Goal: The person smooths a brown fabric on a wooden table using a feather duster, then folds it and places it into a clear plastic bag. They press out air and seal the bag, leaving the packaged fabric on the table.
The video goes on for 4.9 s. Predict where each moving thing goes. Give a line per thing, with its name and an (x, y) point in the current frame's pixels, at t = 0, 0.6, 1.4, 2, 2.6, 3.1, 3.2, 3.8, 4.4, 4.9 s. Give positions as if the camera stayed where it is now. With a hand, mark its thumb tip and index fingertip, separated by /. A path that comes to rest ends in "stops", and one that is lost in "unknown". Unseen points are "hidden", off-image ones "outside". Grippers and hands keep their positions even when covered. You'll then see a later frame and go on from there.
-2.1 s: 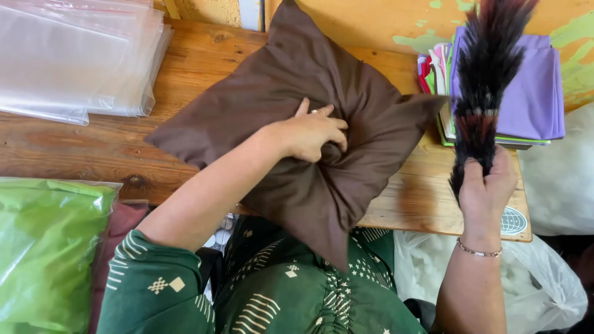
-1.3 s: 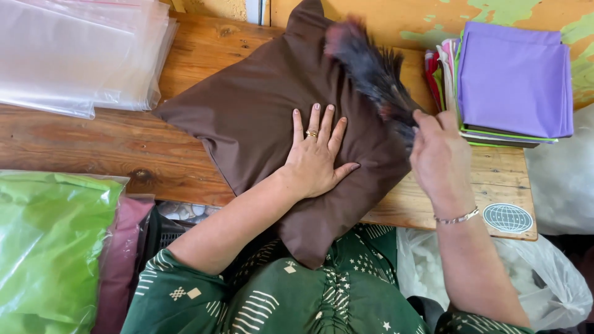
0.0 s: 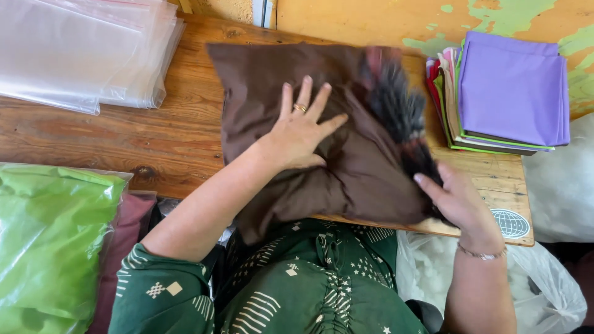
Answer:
brown fabric cushion: (320, 135) (317, 124) (312, 120) (315, 120) (316, 118) (318, 120) (314, 119) (320, 123) (318, 116) (320, 118)
black and red feather duster: (404, 125) (376, 115) (405, 79) (374, 66) (352, 90) (423, 97) (409, 92) (344, 127) (396, 75) (391, 75)
left hand: (322, 166)/(345, 115) (353, 167)/(323, 112) (351, 150)/(304, 98) (348, 150)/(312, 103) (343, 157)/(299, 100) (356, 157)/(323, 110) (360, 165)/(326, 111) (305, 137)/(315, 95) (338, 136)/(324, 101) (338, 137)/(324, 101)
right hand: (419, 176)/(419, 174) (419, 164)/(414, 145) (431, 117)/(429, 100) (404, 105)/(404, 89) (396, 146)/(393, 128) (430, 134)/(430, 128) (397, 141)/(411, 130) (371, 200)/(383, 183) (425, 109)/(421, 101) (424, 115)/(422, 102)

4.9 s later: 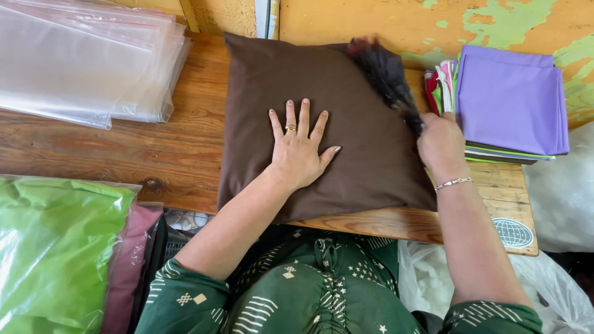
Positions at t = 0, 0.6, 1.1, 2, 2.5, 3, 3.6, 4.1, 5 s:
brown fabric cushion: (320, 130) (318, 129) (320, 129) (315, 126) (315, 127) (314, 126) (316, 130) (323, 147) (328, 155)
black and red feather duster: (390, 88) (385, 98) (317, 122) (301, 101) (342, 101) (372, 113) (440, 140) stops
left hand: (338, 149)/(324, 114) (340, 144)/(317, 104) (320, 154)/(292, 91) (326, 146)/(303, 90) (334, 132)/(306, 99) (329, 139)/(320, 109) (339, 143)/(323, 118) (338, 164)/(324, 137) (314, 134)/(304, 107)
right hand: (423, 126)/(421, 114) (417, 141)/(415, 127) (359, 154)/(348, 136) (343, 145)/(330, 122) (385, 146)/(378, 128) (411, 167)/(405, 148) (406, 171)/(416, 164) (416, 195)/(417, 189) (383, 171)/(401, 146)

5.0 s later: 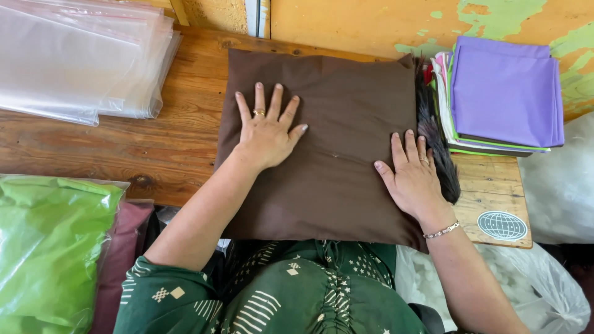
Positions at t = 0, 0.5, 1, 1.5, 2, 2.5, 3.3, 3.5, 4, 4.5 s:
brown fabric cushion: (320, 148) (318, 147) (322, 148) (318, 143) (372, 135) (374, 136) (372, 144) (371, 143) (319, 130) (319, 130)
left hand: (305, 128)/(295, 99) (322, 153)/(321, 123) (322, 148)/(314, 114) (328, 155)/(311, 116) (364, 157)/(360, 118) (353, 163)/(353, 127) (338, 143)/(323, 116) (308, 138)/(313, 124) (260, 71)/(269, 61) (146, 106)/(144, 100)
right hand: (376, 164)/(394, 139) (341, 164)/(348, 130) (348, 164)/(352, 133) (390, 135)/(388, 130) (414, 144)/(437, 118) (406, 156)/(436, 133) (368, 134)/(376, 103) (338, 130)/(340, 102) (329, 120)/(331, 110) (137, 104)/(134, 97)

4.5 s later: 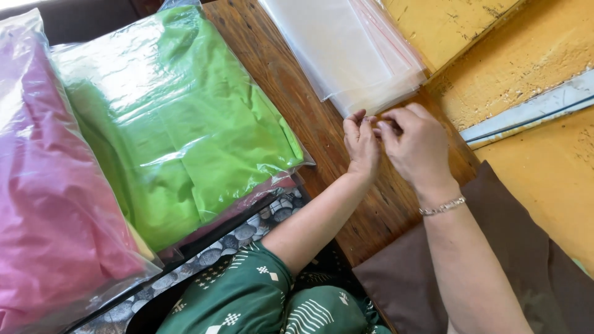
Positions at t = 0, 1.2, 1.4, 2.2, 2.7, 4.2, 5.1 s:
brown fabric cushion: (483, 278) (483, 278) (483, 278) (483, 278) (483, 278) (483, 278) (488, 311)
clear plastic zip bag: hidden (339, 46) (344, 62) (391, 122) (413, 122) (410, 206) (407, 187)
left hand: (366, 120)/(365, 114) (347, 101)/(333, 97) (352, 99)/(338, 104) (391, 131)/(359, 108) (437, 162)/(427, 140) (497, 201)/(482, 204) (474, 285)/(502, 253)
right hand: (380, 125)/(383, 118) (364, 97)/(364, 93) (388, 123)/(392, 122) (421, 144)/(427, 139) (481, 145)/(467, 137) (479, 279)/(481, 274) (550, 264)/(559, 258)

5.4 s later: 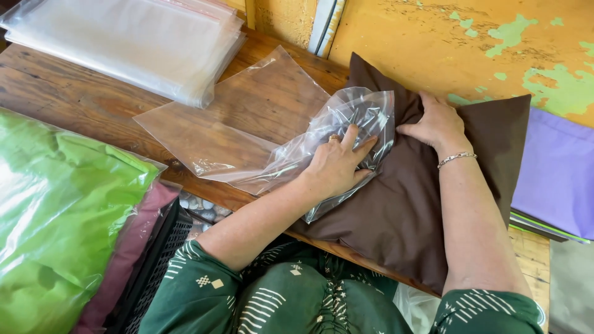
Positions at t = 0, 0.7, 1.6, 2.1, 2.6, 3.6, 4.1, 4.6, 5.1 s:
brown fabric cushion: (418, 176) (413, 198) (442, 194) (428, 207) (424, 187) (440, 168) (436, 165) (427, 167) (403, 176)
clear plastic zip bag: (274, 130) (257, 120) (270, 129) (285, 113) (321, 113) (357, 106) (314, 99) (307, 109) (282, 111)
left hand: (369, 175)/(373, 139) (356, 158)/(358, 131) (358, 160)/(353, 130) (361, 147)/(370, 142) (360, 183)/(387, 149) (341, 180)/(344, 181) (353, 165)/(355, 163) (397, 172)/(387, 148) (403, 143)/(403, 115)
right hand: (393, 129)/(419, 91) (356, 253)/(394, 176) (454, 220)/(437, 179) (389, 218)/(379, 171) (386, 193)/(420, 162) (453, 158)/(447, 148) (384, 165)/(425, 123) (384, 166)/(381, 156) (354, 190)/(360, 167)

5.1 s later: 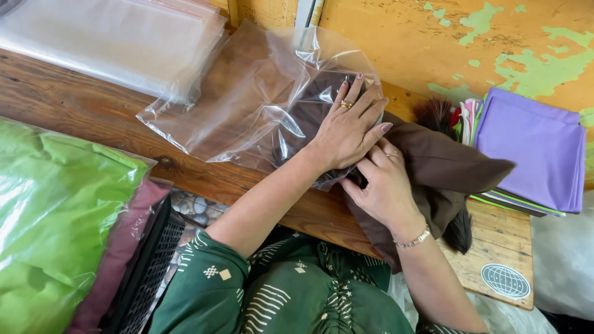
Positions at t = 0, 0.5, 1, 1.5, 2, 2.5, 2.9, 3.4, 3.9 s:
brown fabric cushion: (390, 162) (380, 154) (371, 150) (363, 149) (406, 122) (417, 139) (412, 145) (453, 128) (389, 139)
clear plastic zip bag: (269, 102) (266, 99) (269, 101) (321, 97) (383, 78) (406, 61) (398, 64) (417, 77) (380, 95)
left hand: (387, 126)/(386, 100) (366, 124)/(370, 88) (375, 113)/(372, 105) (428, 151)/(419, 147) (418, 162)/(413, 144) (363, 130)/(350, 69) (353, 122)/(348, 105) (366, 151)/(369, 135) (352, 160)/(348, 153)
right hand: (343, 175)/(348, 153) (368, 194)/(420, 141) (406, 190)/(399, 171) (391, 184)/(453, 145) (459, 140)/(464, 131) (476, 154)/(488, 126) (443, 147)/(454, 125) (431, 150)/(446, 132) (395, 160)/(430, 133)

